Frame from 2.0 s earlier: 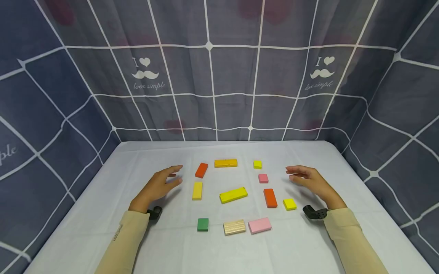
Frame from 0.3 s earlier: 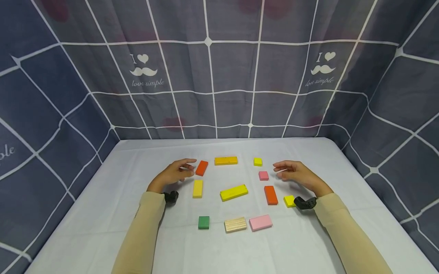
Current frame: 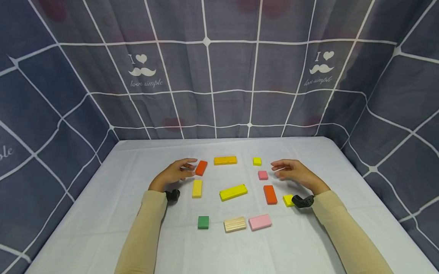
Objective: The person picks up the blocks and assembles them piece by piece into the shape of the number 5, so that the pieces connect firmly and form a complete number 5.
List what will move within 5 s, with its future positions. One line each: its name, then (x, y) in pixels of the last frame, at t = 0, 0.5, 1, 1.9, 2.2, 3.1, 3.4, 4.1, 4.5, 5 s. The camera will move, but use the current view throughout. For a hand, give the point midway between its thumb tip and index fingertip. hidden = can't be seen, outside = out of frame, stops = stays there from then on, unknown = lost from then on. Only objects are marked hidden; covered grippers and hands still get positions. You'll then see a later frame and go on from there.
right hand: (273, 171) (270, 170) (267, 168) (257, 163) (254, 163) (249, 161) (246, 160) (241, 160) (238, 158) (236, 159)

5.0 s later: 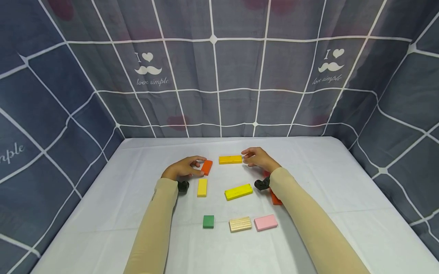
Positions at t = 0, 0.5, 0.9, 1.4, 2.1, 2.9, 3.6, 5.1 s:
red rectangular block: (206, 167) (207, 167) (207, 167) (207, 167) (207, 167) (207, 168) (208, 166) (218, 167)
left hand: (204, 169) (203, 169) (204, 169) (204, 168) (203, 169) (203, 169) (204, 168) (214, 170)

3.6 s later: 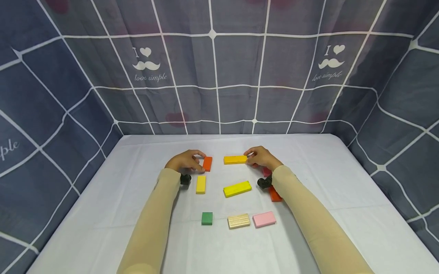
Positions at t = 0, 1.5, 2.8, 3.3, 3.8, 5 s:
red rectangular block: (207, 164) (217, 164) stops
left hand: (203, 165) (213, 167) stops
right hand: (244, 160) (244, 160) (244, 160) (244, 160) (244, 155) (268, 152)

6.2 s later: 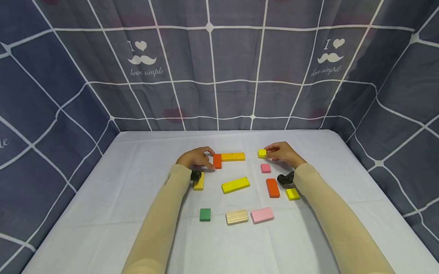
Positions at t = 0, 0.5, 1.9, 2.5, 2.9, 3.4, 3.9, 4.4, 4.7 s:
small yellow square block: (262, 154) (257, 154) (249, 156) stops
left hand: (213, 164) (213, 164) (213, 164) (213, 164) (213, 163) (212, 161) (209, 155) stops
right hand: (265, 154) (260, 154) (251, 156) (250, 156) (250, 156) (251, 153) (251, 152) (250, 153) (248, 155)

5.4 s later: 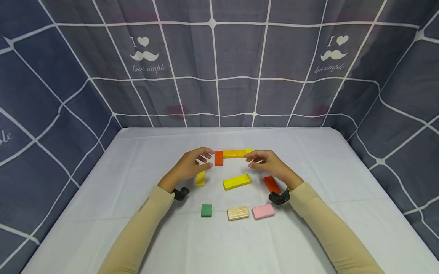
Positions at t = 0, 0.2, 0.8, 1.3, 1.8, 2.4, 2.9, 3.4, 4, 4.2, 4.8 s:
pale yellow rectangular block: (200, 179) (200, 179) (200, 179) (200, 179) (200, 179) (201, 177) (202, 178) (207, 178) (211, 176) (214, 175) (216, 173)
left hand: (211, 160) (210, 164) (203, 167) (198, 173) (193, 178) (193, 180) (196, 180) (201, 180) (206, 178) (207, 177) (211, 176)
right hand: (246, 162) (246, 167) (247, 172) (247, 177) stops

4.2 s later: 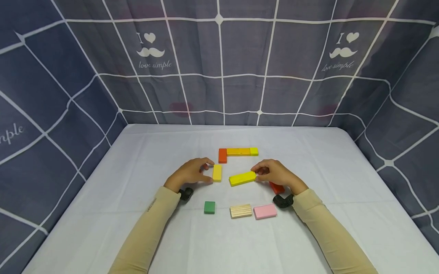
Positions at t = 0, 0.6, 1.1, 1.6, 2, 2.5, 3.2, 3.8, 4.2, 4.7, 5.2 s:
right hand: (253, 177) (254, 176) (254, 176) (254, 176) (254, 176) (254, 176) (254, 175) (253, 173) (253, 171) (251, 169) (250, 167)

